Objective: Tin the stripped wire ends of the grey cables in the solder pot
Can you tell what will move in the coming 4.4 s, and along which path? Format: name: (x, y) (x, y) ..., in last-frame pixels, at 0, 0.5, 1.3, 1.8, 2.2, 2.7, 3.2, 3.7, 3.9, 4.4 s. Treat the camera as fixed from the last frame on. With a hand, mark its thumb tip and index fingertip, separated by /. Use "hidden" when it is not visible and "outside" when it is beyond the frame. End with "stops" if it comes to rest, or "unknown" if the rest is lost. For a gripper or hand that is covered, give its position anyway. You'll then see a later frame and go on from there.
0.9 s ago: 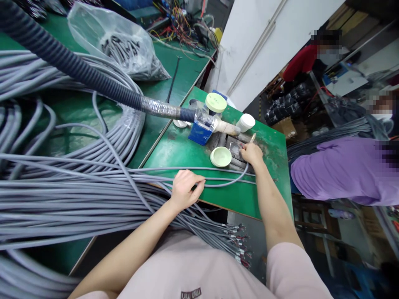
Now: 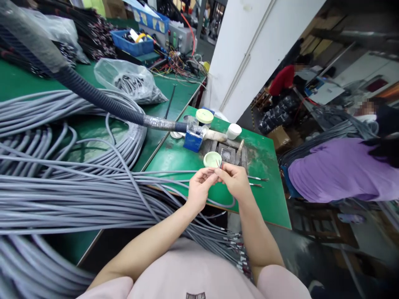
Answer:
grey cable with stripped wire ends: (227, 206) (227, 209) (233, 222) (224, 228) (220, 225) (221, 224) (222, 221) (224, 223) (225, 226) (226, 226)
left hand: (217, 175)/(216, 171) (231, 186)/(233, 185) (241, 200)/(241, 215) (230, 206)/(230, 220) (223, 200)/(225, 211) (224, 198)/(226, 209) (220, 193)/(223, 203) (225, 200)/(227, 210) (227, 202)/(228, 214) (226, 205)/(227, 219)
right hand: (215, 169)/(220, 180) (233, 180)/(229, 169) (236, 192)/(230, 190) (262, 176)/(256, 179) (229, 189)/(228, 186) (226, 184)/(227, 186) (226, 182)/(226, 185) (232, 182)/(234, 190) (235, 183)/(236, 191) (230, 192)/(229, 199)

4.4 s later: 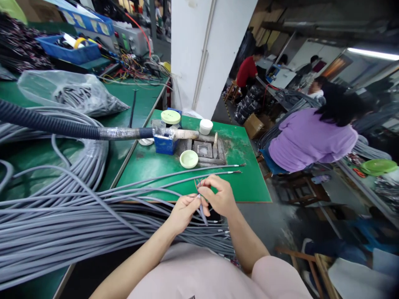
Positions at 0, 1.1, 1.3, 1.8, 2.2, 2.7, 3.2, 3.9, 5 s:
grey cable with stripped wire ends: (204, 217) (207, 216) (205, 214) (198, 216) (196, 214) (211, 203) (197, 171) (200, 174) (197, 155)
left hand: (200, 198)/(206, 210) (204, 200)/(205, 209) (200, 196)/(205, 202) (190, 197)/(197, 202) (187, 193)/(194, 197) (197, 197)/(204, 190) (204, 232)/(214, 229) (197, 200)/(202, 199) (197, 198)/(199, 197)
right hand: (202, 185)/(203, 191) (196, 183)/(200, 191) (200, 183)/(200, 192) (195, 181)/(193, 183) (196, 186)/(190, 186) (210, 175)/(204, 169) (197, 144)/(196, 145) (192, 149)/(192, 150) (211, 136)/(211, 139)

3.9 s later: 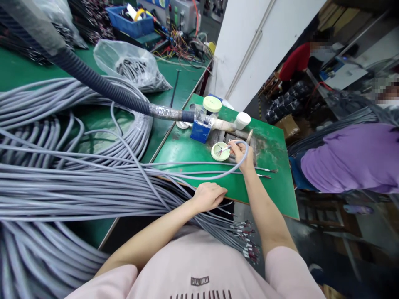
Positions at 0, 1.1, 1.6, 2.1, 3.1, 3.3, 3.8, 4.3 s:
grey cable with stripped wire ends: (232, 170) (231, 149) (228, 148) (227, 148) (238, 213) (239, 214) (243, 219) (242, 220)
left hand: (224, 195)/(228, 194) (225, 193)/(226, 192) (225, 193)/(226, 192) (225, 193)/(226, 192) (241, 203)/(233, 215) (241, 205)/(234, 215) (242, 207)/(238, 218) (240, 205)/(243, 208)
right hand: (231, 143)/(228, 144) (252, 132)/(250, 136) (251, 132)/(248, 134) (248, 132)/(244, 135) (250, 228)/(238, 222) (247, 226)/(240, 220) (240, 221)/(237, 213) (239, 221)/(235, 214)

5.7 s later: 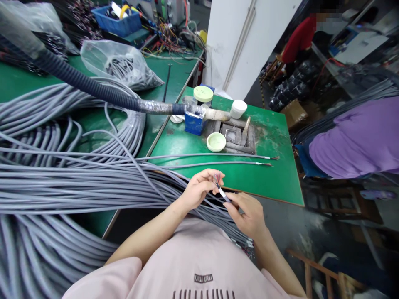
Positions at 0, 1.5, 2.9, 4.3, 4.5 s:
grey cable with stripped wire ends: (229, 201) (229, 205) (232, 194) (235, 172) (237, 169)
left hand: (217, 187)/(223, 176) (217, 182)/(214, 180) (227, 176)/(223, 179) (211, 168)/(211, 167) (211, 168)/(212, 167)
right hand: (227, 202)/(224, 198) (226, 204)/(221, 200) (231, 177)/(228, 178) (237, 130)/(238, 133) (241, 131)/(241, 133)

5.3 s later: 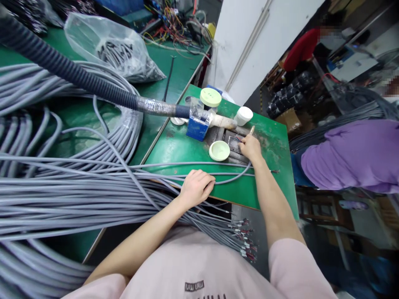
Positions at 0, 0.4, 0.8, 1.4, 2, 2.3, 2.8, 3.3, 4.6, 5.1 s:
grey cable with stripped wire ends: (234, 178) (244, 183) (242, 216) hidden hidden hidden hidden hidden hidden hidden
grey cable with stripped wire ends: (224, 174) (224, 174) (233, 176) (243, 221) (230, 236) (232, 229) (231, 219) (229, 215) (230, 192) (227, 187)
left hand: (213, 182)/(215, 182) (213, 180)/(214, 178) (216, 178)/(216, 177) (224, 215)/(223, 217) (247, 197)/(236, 192) (244, 197)/(233, 196) (242, 202)/(234, 201) (233, 198)/(229, 202) (210, 179)/(209, 177) unknown
right hand: (240, 143)/(240, 144) (267, 150)/(268, 157) (279, 237)/(282, 250) (263, 200)/(250, 200) (232, 212)/(225, 218) (233, 210)/(225, 208) (240, 204)/(237, 198) (238, 201)/(237, 204) (231, 155)/(231, 161) (223, 150)/(223, 153)

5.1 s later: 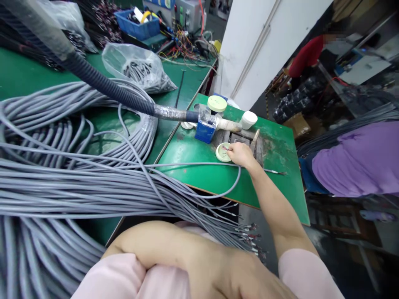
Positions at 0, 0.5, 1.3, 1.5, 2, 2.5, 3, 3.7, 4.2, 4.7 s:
grey cable with stripped wire ends: (233, 187) (235, 182) (230, 172) (230, 172) (237, 183) (235, 186) (235, 175) (231, 173) (246, 199) (243, 215)
right hand: (229, 151)/(229, 154) (243, 145)/(243, 149) (247, 145)/(246, 148) (246, 146)/(245, 149) (236, 145)/(238, 150) (227, 150)/(227, 152) (248, 143)/(247, 147) (246, 146)/(245, 149) (247, 171)/(247, 179) (250, 188)/(245, 179)

